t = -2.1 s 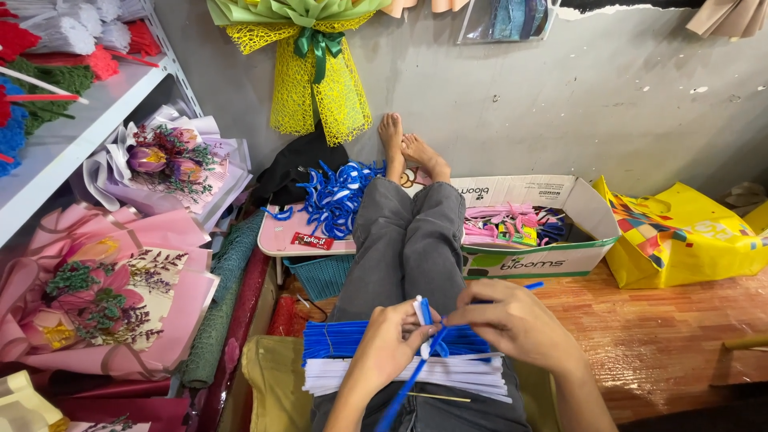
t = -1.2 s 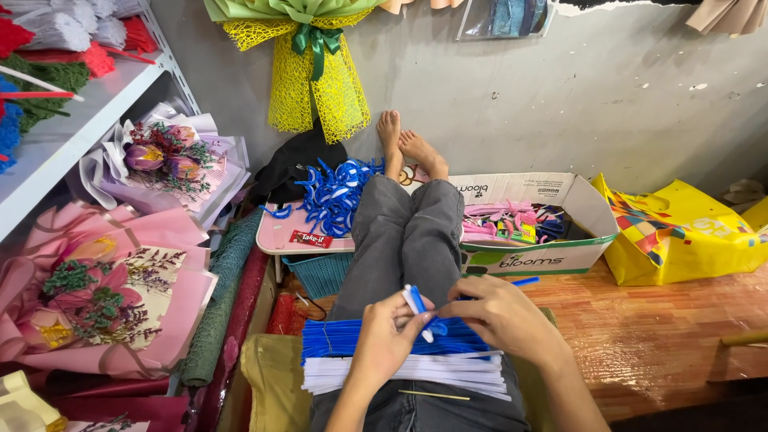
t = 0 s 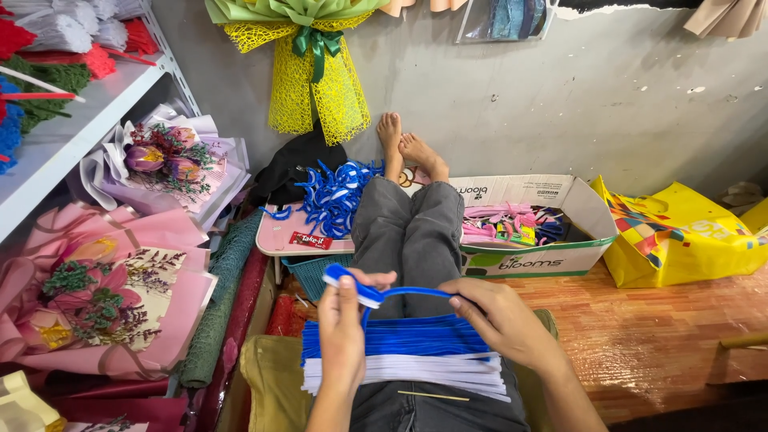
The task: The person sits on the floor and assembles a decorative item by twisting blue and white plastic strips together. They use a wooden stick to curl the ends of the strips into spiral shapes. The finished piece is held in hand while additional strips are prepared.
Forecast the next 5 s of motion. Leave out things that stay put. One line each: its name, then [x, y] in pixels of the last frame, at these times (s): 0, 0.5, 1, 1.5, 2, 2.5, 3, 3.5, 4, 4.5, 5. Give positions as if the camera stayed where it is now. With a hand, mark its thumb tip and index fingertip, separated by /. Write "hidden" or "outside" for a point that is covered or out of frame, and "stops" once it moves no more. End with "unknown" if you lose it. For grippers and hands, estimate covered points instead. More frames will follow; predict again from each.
blue and white pipe-cleaner piece: [370, 294] [305, 311] [292, 322] [293, 322] [289, 323] [331, 295] [336, 303] [312, 311] [335, 296] [349, 288] [365, 295]
left hand: [345, 277]/[370, 283] [252, 313]/[283, 300] [231, 334]/[267, 316] [235, 335]/[268, 321] [234, 342]/[268, 321] [291, 292]/[317, 277] [298, 290]/[327, 288] [253, 304]/[284, 300] [291, 277]/[310, 276] [329, 279]/[350, 272] [339, 277]/[358, 269]
right hand: [452, 300]/[436, 297] [404, 329]/[416, 337] [388, 345]/[395, 345] [385, 346]/[390, 348] [389, 346]/[391, 338] [411, 316]/[410, 325] [427, 319]/[430, 332] [417, 324]/[427, 338] [443, 329]/[452, 341] [446, 322]/[452, 337] [443, 330]/[453, 340]

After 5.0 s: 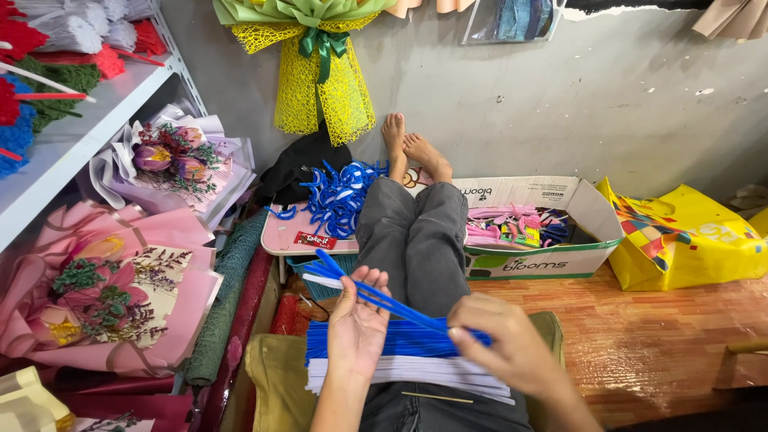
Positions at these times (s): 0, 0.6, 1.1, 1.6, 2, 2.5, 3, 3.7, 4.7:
blue and white pipe-cleaner piece: [372, 295] [430, 312] [433, 308] [430, 312] [428, 314] [432, 353] [432, 308] [415, 308] [425, 309]
left hand: [346, 278]/[364, 270] [420, 302]/[446, 282] [429, 302]/[439, 294] [425, 306]/[431, 298] [416, 311]/[422, 307] [435, 358]/[453, 355] [424, 319]/[427, 307] [412, 299]/[411, 304] [422, 310]/[420, 304]
right hand: [450, 331]/[460, 342] [436, 326]/[429, 320] [451, 331]/[441, 320] [444, 334]/[441, 325] [436, 321]/[444, 321] [438, 337]/[436, 329] [427, 309]/[434, 278] [440, 318]/[427, 313] [440, 330]/[437, 323]

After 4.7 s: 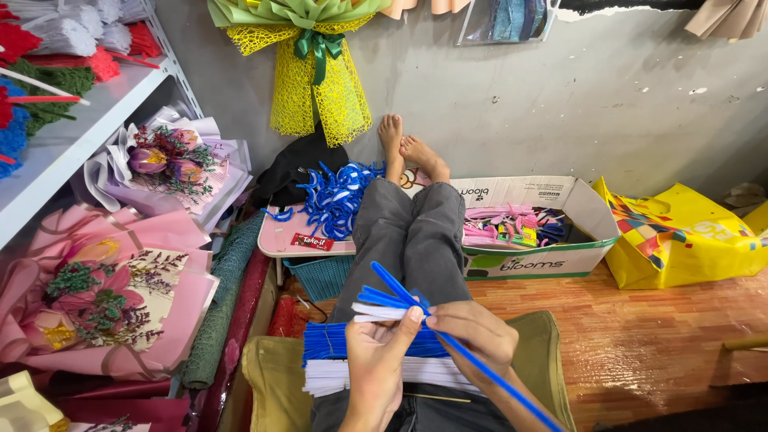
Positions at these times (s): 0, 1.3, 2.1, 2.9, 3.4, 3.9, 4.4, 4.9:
blue and white pipe-cleaner piece: [420, 310] [419, 296] [421, 298] [448, 324] [448, 330] [440, 320] [445, 317] [440, 306]
left hand: [417, 310]/[415, 305] [421, 299]/[431, 287] [423, 298]/[423, 302] [455, 332]/[454, 328] [456, 341]/[450, 344] [451, 326]/[443, 325] [451, 325]/[440, 324] [443, 308]/[434, 316]
right hand: [435, 331]/[431, 323] [425, 307]/[432, 307] [458, 297]/[461, 295] [461, 312]/[461, 312] [468, 304]/[446, 287] [459, 315]/[462, 319] [457, 312]/[458, 312] [452, 302]/[455, 296]

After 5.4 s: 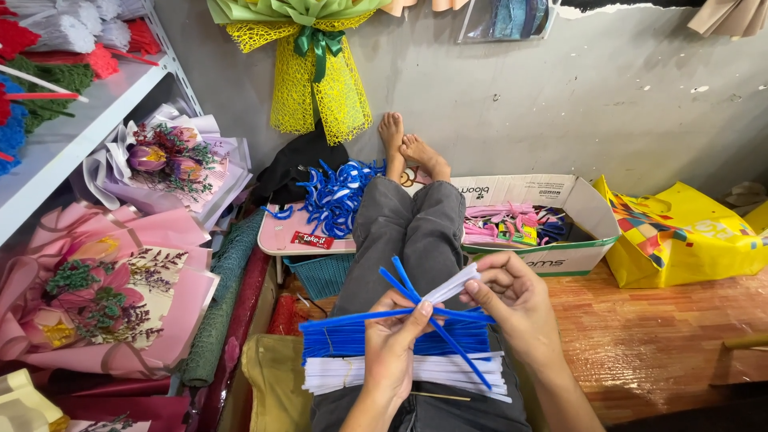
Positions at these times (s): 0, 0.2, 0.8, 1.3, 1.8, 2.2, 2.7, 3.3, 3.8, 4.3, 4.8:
blue and white pipe-cleaner piece: [425, 306] [413, 299] [435, 309] [371, 286] [360, 283] [366, 283] [357, 282] [392, 290] [393, 294] [440, 325] [438, 325]
thin wooden stick: [439, 396] [439, 396] [439, 396] [439, 396] [405, 390] [405, 389] [407, 385] [470, 295] [473, 280] [493, 269] [528, 262]
left hand: [428, 303]/[417, 314] [415, 295]/[408, 306] [440, 309]/[438, 312] [376, 283]/[387, 286] [361, 279]/[356, 282] [370, 281]/[366, 284] [358, 279]/[354, 283] [394, 286]/[394, 294] [399, 291]/[393, 299] [447, 323]/[433, 334] [445, 327]/[438, 326]
right hand: [467, 286]/[475, 271] [463, 294]/[471, 292] [466, 283]/[466, 285] [436, 401]/[430, 389] [433, 412]/[405, 374] [430, 406]/[426, 396] [419, 389]/[429, 394] [437, 300]/[431, 304] [449, 297]/[444, 280] [507, 291]/[482, 250] [528, 283]/[517, 281]

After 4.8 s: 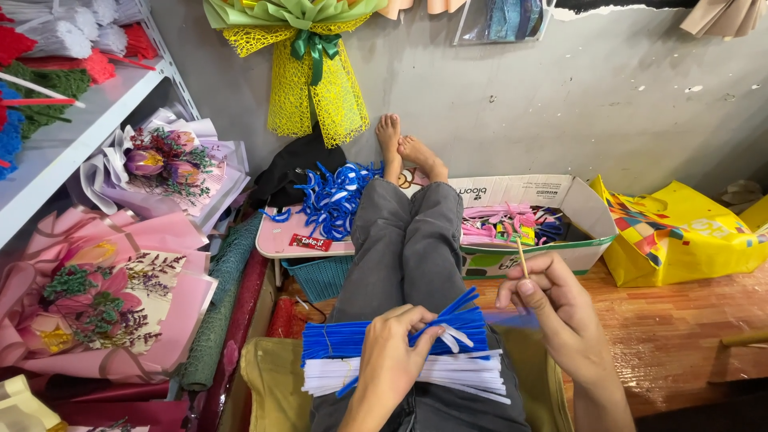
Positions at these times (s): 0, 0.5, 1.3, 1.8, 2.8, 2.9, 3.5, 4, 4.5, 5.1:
blue and white pipe-cleaner piece: [437, 326] [434, 314] [433, 302] [432, 304] [440, 319] [440, 319] [416, 254] [462, 302] [451, 256] [424, 266]
thin wooden stick: [523, 263] [520, 273] [506, 253] [512, 243] [516, 247] [512, 248] [511, 236] [510, 227] [503, 323] [490, 269]
left hand: [443, 328]/[437, 327] [434, 319]/[430, 319] [428, 308]/[426, 305] [428, 307]/[430, 298] [441, 321]/[441, 319] [442, 322]/[443, 321] [409, 257]/[412, 255] [458, 309]/[454, 309] [443, 265]/[447, 267] [410, 267]/[417, 280]
right hand: [525, 283]/[514, 282] [528, 288]/[525, 282] [514, 265]/[509, 259] [509, 265]/[501, 250] [517, 255]/[516, 251] [512, 258]/[513, 254] [482, 319]/[482, 321] [526, 231]/[527, 235] [474, 349]/[472, 342] [475, 299]/[483, 306]

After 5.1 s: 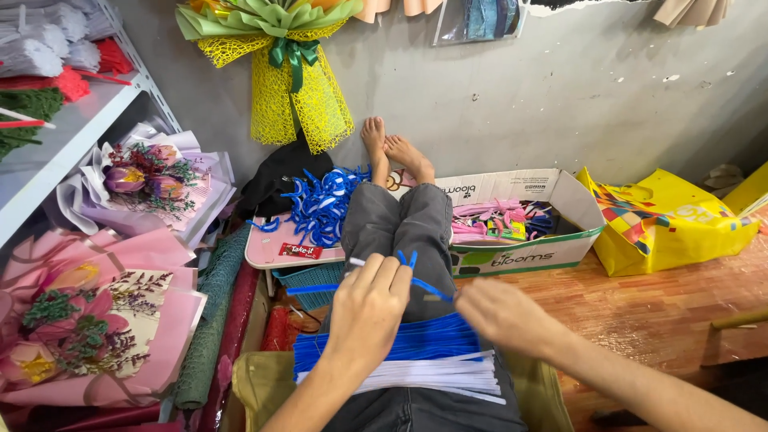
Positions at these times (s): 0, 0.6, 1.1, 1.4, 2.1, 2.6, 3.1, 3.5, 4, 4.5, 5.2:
blue and white pipe-cleaner piece: [406, 274] [435, 305] [443, 306] [441, 317] [432, 308] [438, 306] [439, 303] [439, 270] [440, 297] [443, 297] [466, 314]
thin wooden stick: [437, 298] [466, 246] [461, 258] [443, 340] [451, 275] [453, 273] [452, 295] [452, 290] [452, 284] [451, 279] [467, 301]
left hand: [391, 276]/[398, 290] [430, 312]/[421, 325] [438, 313]/[429, 324] [456, 328]/[431, 318] [439, 310]/[431, 313] [442, 308]/[436, 312] [444, 306]/[438, 318] [417, 279]/[420, 285] [443, 294]/[433, 301] [444, 296]/[428, 298] [465, 298]/[454, 317]
right hand: [460, 304]/[469, 310] [491, 255]/[493, 258] [484, 261]/[492, 267] [467, 321]/[476, 328] [478, 286]/[481, 289] [471, 274]/[476, 281] [463, 295]/[468, 301] [463, 279]/[463, 287] [461, 282]/[467, 287] [466, 278]/[472, 283] [492, 324]/[490, 311]

